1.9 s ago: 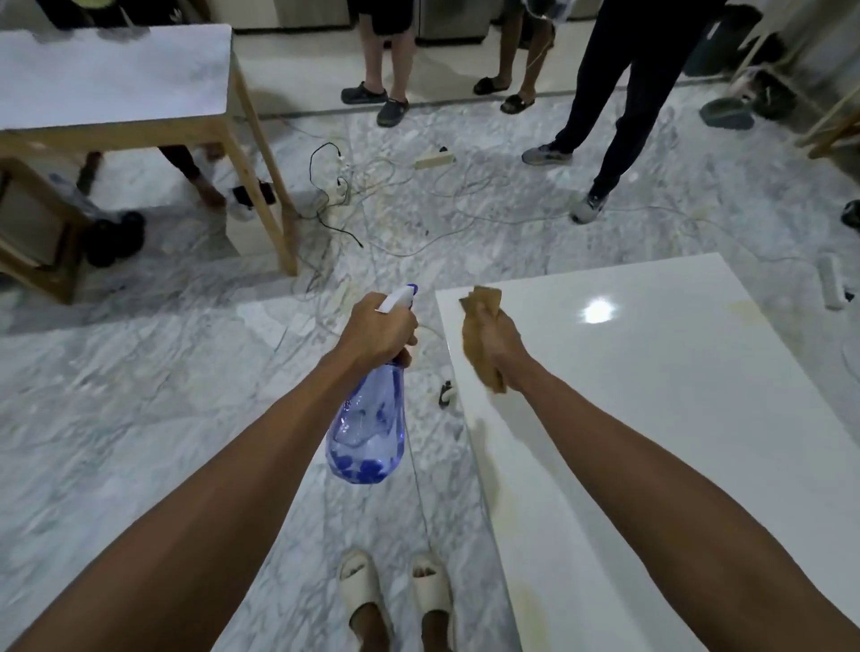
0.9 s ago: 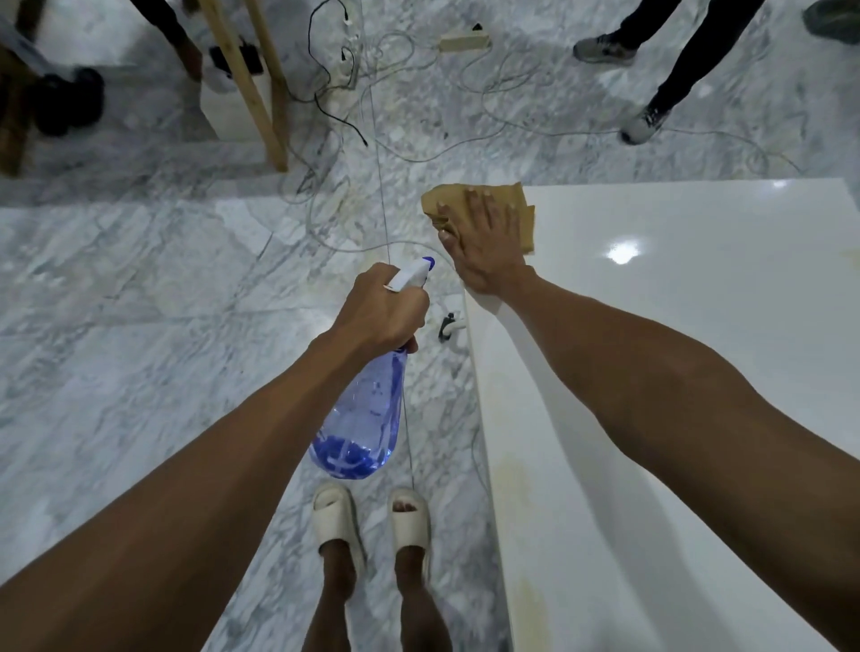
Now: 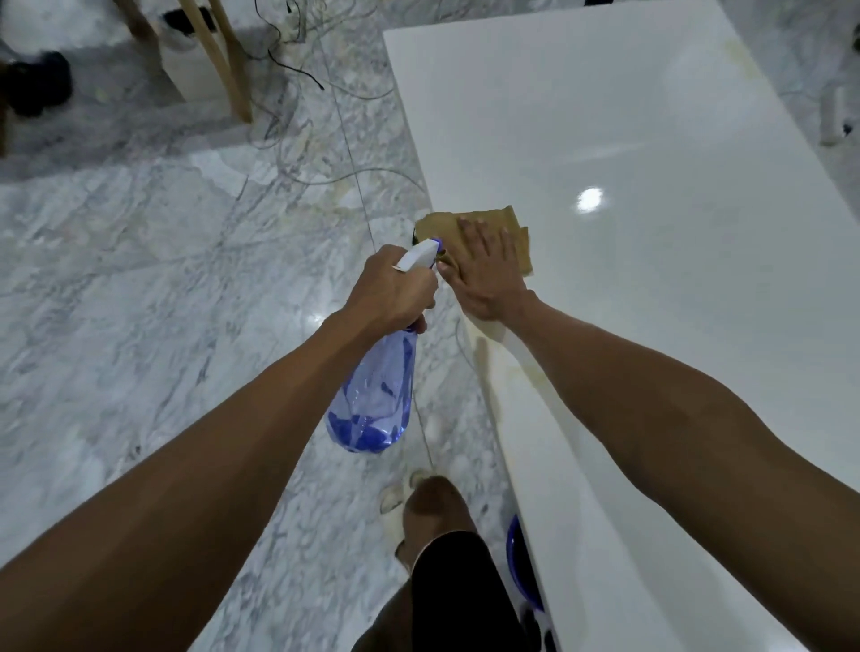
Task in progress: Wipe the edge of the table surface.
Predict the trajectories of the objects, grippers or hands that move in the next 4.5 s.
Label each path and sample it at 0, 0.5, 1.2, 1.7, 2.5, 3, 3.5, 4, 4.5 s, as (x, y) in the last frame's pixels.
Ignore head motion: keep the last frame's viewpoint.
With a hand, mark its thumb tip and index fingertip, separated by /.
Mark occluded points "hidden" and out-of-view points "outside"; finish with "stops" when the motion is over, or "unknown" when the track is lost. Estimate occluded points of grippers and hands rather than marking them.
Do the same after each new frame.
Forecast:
blue spray bottle: (378, 383) (396, 529) outside outside outside hidden hidden outside (200, 302)
tan cleaning cloth: (474, 241) (511, 346) (603, 638) outside outside outside outside outside (348, 94)
left hand: (419, 280)/(423, 291) (448, 413)/(443, 425) outside outside outside unknown
right hand: (446, 265)/(452, 227) (479, 374)/(484, 332) outside/(552, 613) outside outside outside unknown

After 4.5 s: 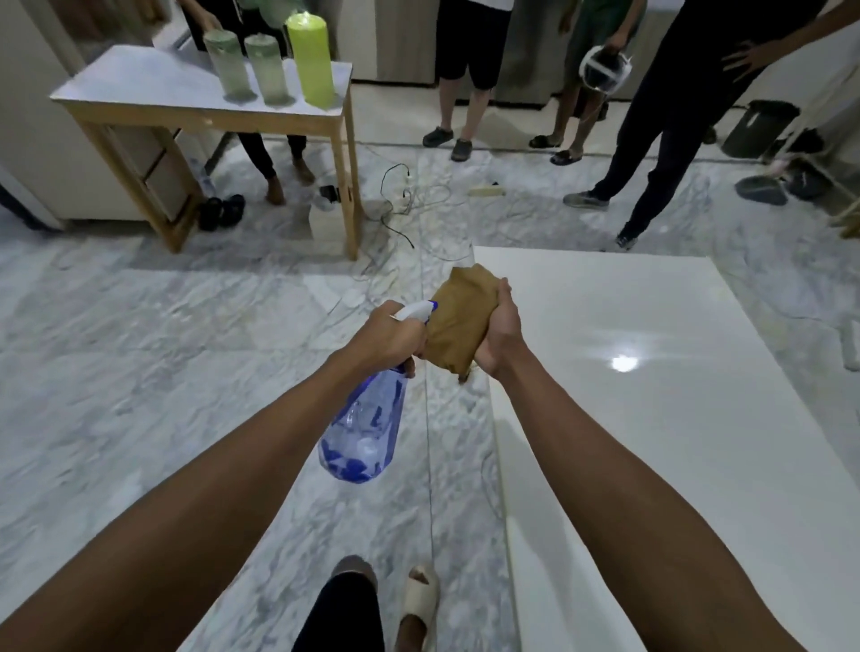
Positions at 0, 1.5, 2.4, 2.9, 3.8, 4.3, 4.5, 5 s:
blue spray bottle: (365, 418) (402, 293) (413, 358) (416, 436) outside outside outside outside
tan cleaning cloth: (461, 319) (486, 251) (498, 291) (507, 350) (539, 558) outside outside outside
left hand: (423, 327)/(415, 346) (428, 241)/(423, 258) (442, 298)/(443, 308) (451, 368)/(452, 379) (439, 592)/(448, 594) outside outside outside
right hand: (504, 278)/(458, 289) (470, 240)/(487, 230) (477, 282)/(490, 263) (484, 340)/(499, 316) (507, 540)/(528, 501) outside outside outside

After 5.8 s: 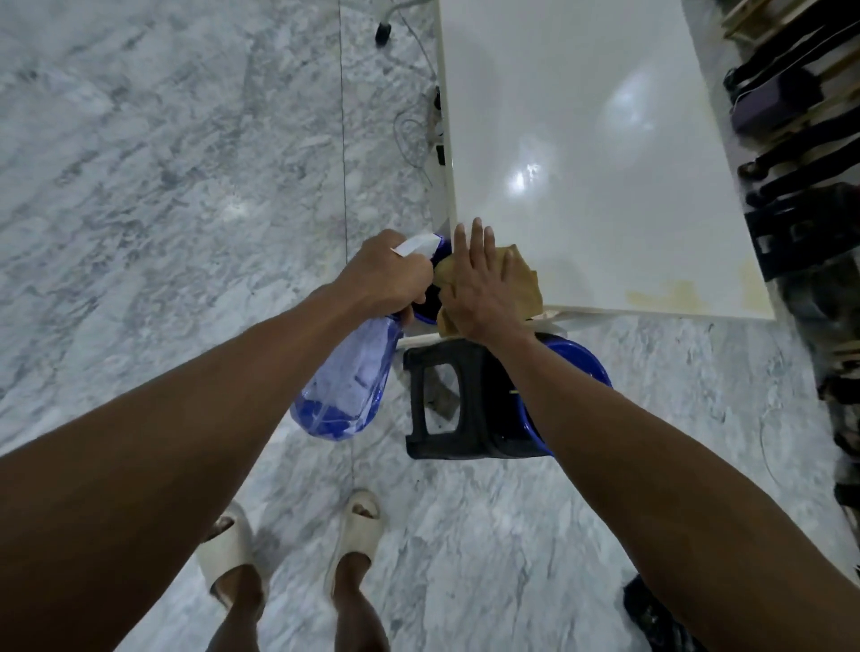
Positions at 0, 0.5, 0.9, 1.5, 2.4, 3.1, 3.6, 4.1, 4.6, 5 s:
blue spray bottle: (352, 371) (394, 376) (373, 388) (500, 63) (744, 114) (743, 146) (683, 173) (664, 170) (599, 158) (520, 140)
tan cleaning cloth: (489, 285) (485, 290) (479, 274) (718, 68) (841, 194) (855, 271) (766, 283) (746, 277) (691, 272) (622, 274)
left hand: (414, 274)/(421, 282) (466, 273)/(459, 277) (491, 261)/(475, 276) outside outside/(848, 127) (841, 175)/(813, 176) (766, 193)/(743, 204) (743, 195)/(723, 203) (686, 177)/(670, 195) (614, 162)/(604, 182)
right hand: (446, 279)/(465, 227) (451, 362)/(461, 275) (474, 279)/(457, 289) (831, 55)/(741, 39) outside/(840, 178) outside/(846, 269) (747, 260)/(761, 272) (731, 248)/(735, 271) (679, 242)/(687, 265) (602, 246)/(623, 262)

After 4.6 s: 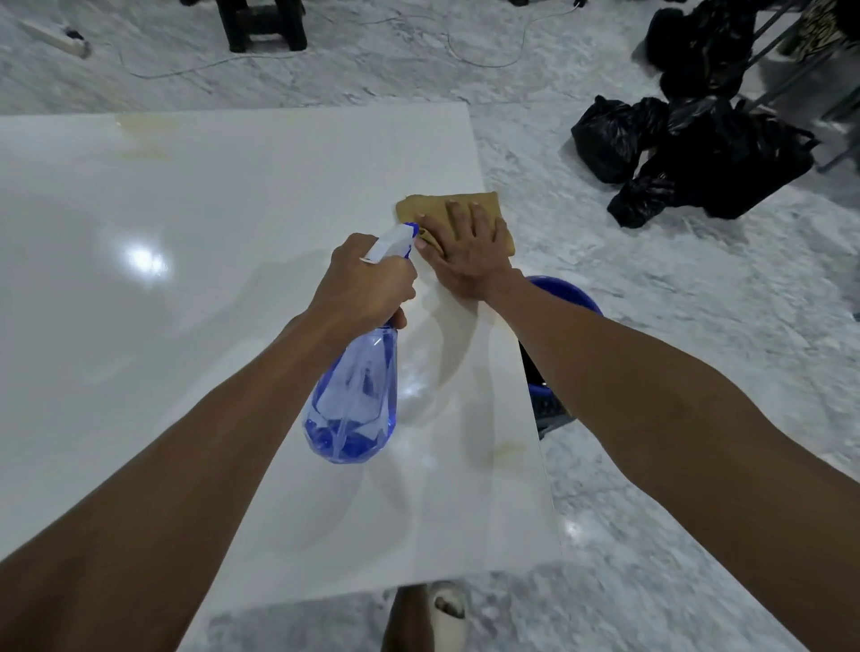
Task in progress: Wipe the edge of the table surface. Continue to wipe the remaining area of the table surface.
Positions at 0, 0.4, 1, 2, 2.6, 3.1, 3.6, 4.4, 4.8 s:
blue spray bottle: (356, 386) (378, 553) outside outside (590, 397) (573, 210) (521, 171) (475, 202) (500, 258)
tan cleaning cloth: (454, 223) (473, 319) (507, 511) (776, 499) (673, 219) (611, 92) (545, 145) (444, 107) (455, 144)
left hand: (400, 277)/(398, 277) (427, 424)/(426, 409) outside outside (667, 253)/(660, 246) (610, 85)/(608, 117) (525, 46)/(523, 87) (485, 111)/(480, 122) (518, 163)/(500, 169)
right hand: (425, 241)/(429, 214) (441, 346)/(446, 307) (477, 549)/(479, 488) outside/(757, 429) (754, 153)/(651, 192) (659, 31)/(589, 76) (557, 90)/(533, 125) (428, 127)/(437, 106) (438, 176)/(437, 149)

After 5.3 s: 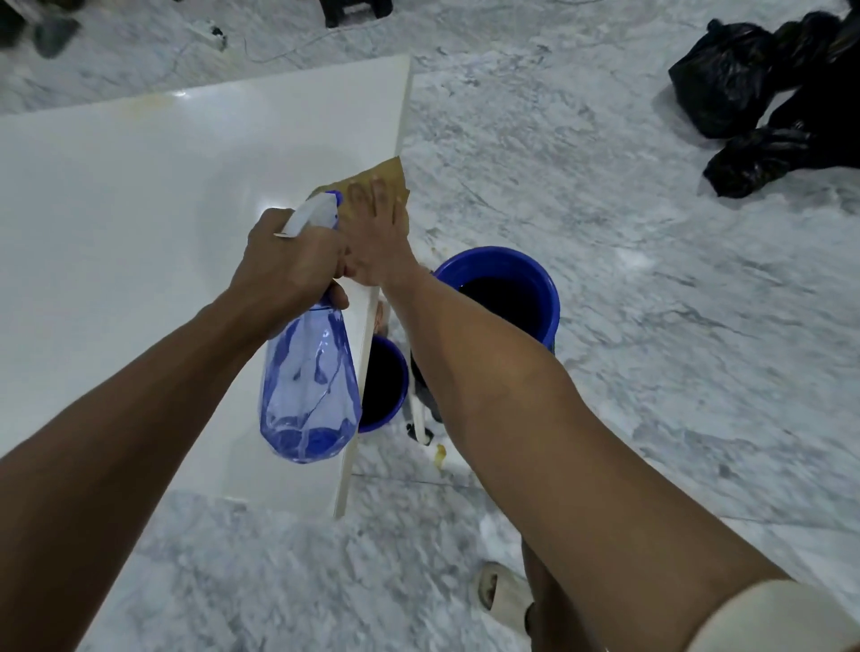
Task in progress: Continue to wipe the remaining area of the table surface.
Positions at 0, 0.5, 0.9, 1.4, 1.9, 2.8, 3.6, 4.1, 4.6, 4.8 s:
blue spray bottle: (310, 371) (258, 566) outside outside outside (570, 27) outside outside outside outside
tan cleaning cloth: (364, 196) (340, 309) (327, 384) (328, 479) (362, 581) outside outside outside outside outside
left hand: (323, 251)/(336, 252) (262, 434)/(284, 426) (235, 547)/(261, 541) outside outside outside outside outside outside outside
right hand: (328, 247)/(338, 208) (304, 349)/(306, 337) (290, 430)/(291, 403) (279, 553)/(277, 503) (426, 524)/(373, 508) outside outside outside outside outside

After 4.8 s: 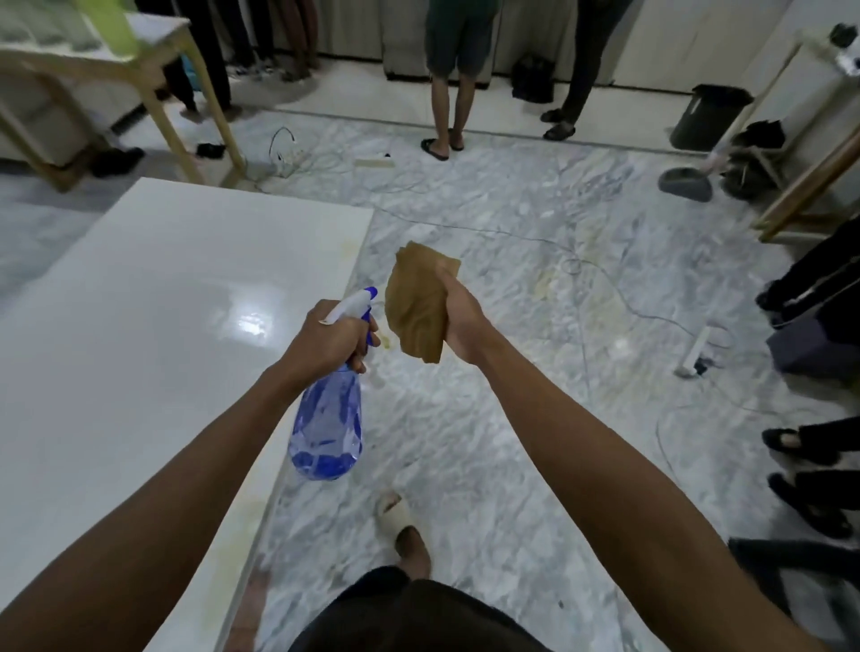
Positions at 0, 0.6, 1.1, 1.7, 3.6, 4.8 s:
blue spray bottle: (328, 414) (327, 250) (323, 225) (276, 247) outside outside
tan cleaning cloth: (418, 300) (380, 181) (375, 200) (352, 210) (258, 438) outside
left hand: (358, 321)/(366, 340) (346, 190)/(354, 203) (332, 173)/(334, 191) (281, 201)/(285, 213) (8, 588)/(31, 579) outside
right hand: (435, 266)/(416, 280) (395, 153)/(375, 170) (374, 174)/(369, 193) (331, 225)/(338, 224) (217, 469)/(245, 437) outside

